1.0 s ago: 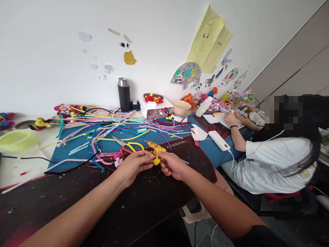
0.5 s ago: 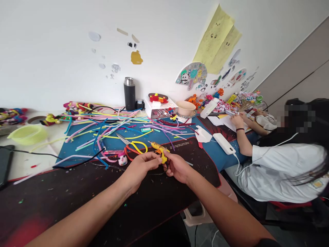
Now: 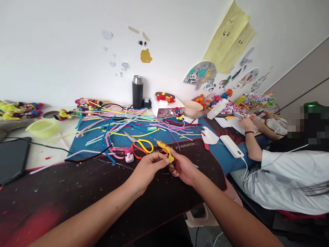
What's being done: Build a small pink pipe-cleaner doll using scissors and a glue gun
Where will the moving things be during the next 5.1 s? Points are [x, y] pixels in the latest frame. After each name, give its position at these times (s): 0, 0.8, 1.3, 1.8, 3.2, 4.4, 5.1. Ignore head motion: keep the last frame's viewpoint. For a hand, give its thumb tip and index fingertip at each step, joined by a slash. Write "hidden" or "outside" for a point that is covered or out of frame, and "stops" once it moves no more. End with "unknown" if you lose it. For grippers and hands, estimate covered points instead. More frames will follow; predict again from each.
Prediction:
yellow hot glue gun: [168, 150] [161, 144] [129, 129] [132, 132] [130, 136] stops
tiny dark pipe-cleaner piece: hidden hidden [96, 127] [103, 129] [106, 130] stops
left hand: [173, 159]/[170, 164] [143, 155]/[142, 158] [99, 128]/[99, 133] [106, 132]/[105, 138] [110, 134]/[108, 140] stops
right hand: [167, 148]/[165, 158] [150, 148]/[145, 151] [118, 136]/[115, 138] [127, 132]/[125, 149] [123, 137]/[127, 153] [122, 138]/[124, 152] [122, 137]/[121, 149]

